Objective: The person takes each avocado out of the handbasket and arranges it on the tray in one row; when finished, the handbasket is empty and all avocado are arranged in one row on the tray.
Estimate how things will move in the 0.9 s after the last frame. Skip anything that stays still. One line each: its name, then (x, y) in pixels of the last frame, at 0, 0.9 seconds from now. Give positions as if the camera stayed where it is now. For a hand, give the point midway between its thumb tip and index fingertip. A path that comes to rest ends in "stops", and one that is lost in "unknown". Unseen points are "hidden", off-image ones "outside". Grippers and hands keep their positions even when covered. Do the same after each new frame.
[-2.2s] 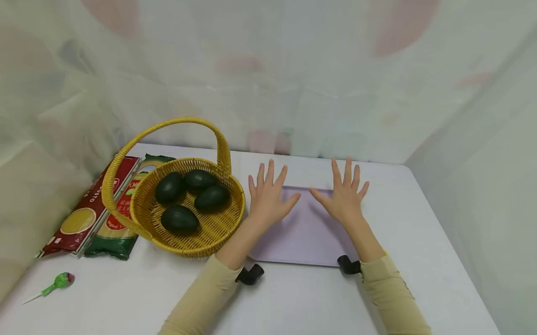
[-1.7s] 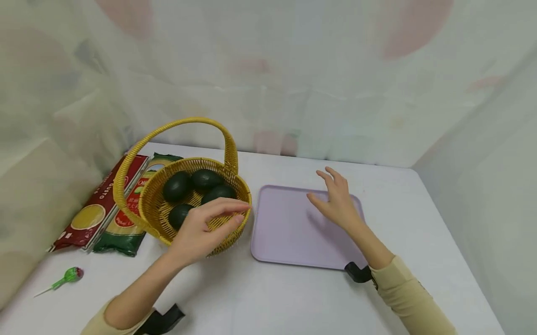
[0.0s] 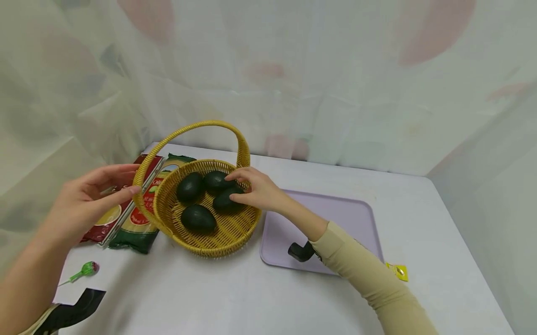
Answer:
right hand: (222, 189) (184, 209)

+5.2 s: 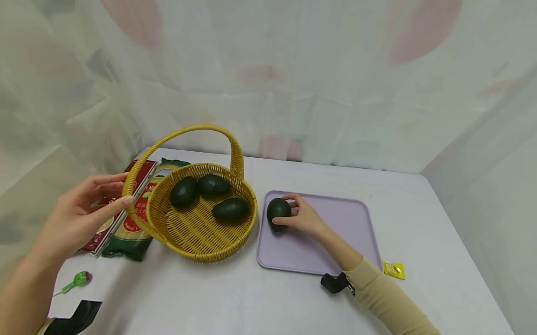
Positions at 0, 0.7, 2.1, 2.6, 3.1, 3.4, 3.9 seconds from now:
dark green avocado: (231, 210) (231, 210) (231, 210) (231, 210) (231, 210) (231, 211) (216, 228)
right hand: (272, 210) (270, 209) (269, 198) (241, 196) (219, 200) (216, 202) (204, 213)

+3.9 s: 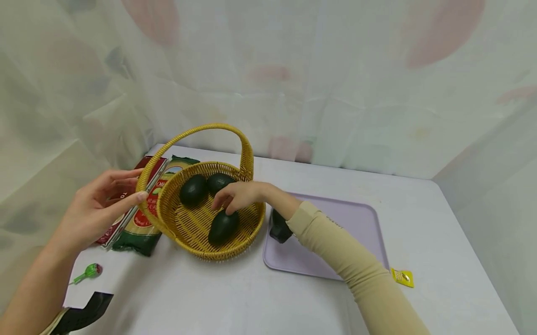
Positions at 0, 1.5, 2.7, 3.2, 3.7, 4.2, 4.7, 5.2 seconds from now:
dark green avocado: (224, 227) (213, 237) (225, 226) (242, 207) (266, 207) (288, 217) (309, 224) (309, 222)
right hand: (213, 212) (194, 231) (208, 221) (232, 198) (259, 193) (286, 204) (306, 214) (306, 212)

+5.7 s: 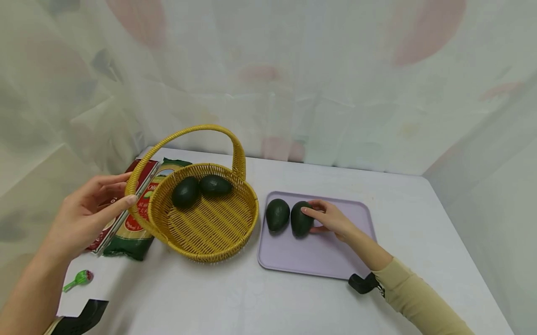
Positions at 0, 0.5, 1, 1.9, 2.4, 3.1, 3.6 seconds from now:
right hand: (299, 209) (299, 208) (300, 207) (298, 194) (268, 188) (222, 185) (198, 180)

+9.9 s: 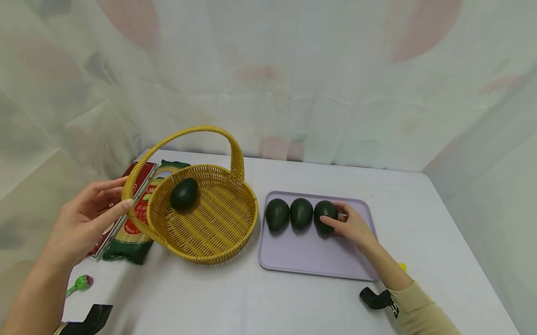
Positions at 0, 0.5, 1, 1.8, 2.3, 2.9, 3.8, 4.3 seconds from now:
right hand: (322, 211) (323, 212) (324, 211) (327, 201) (314, 195) (286, 197) (236, 199) (213, 197)

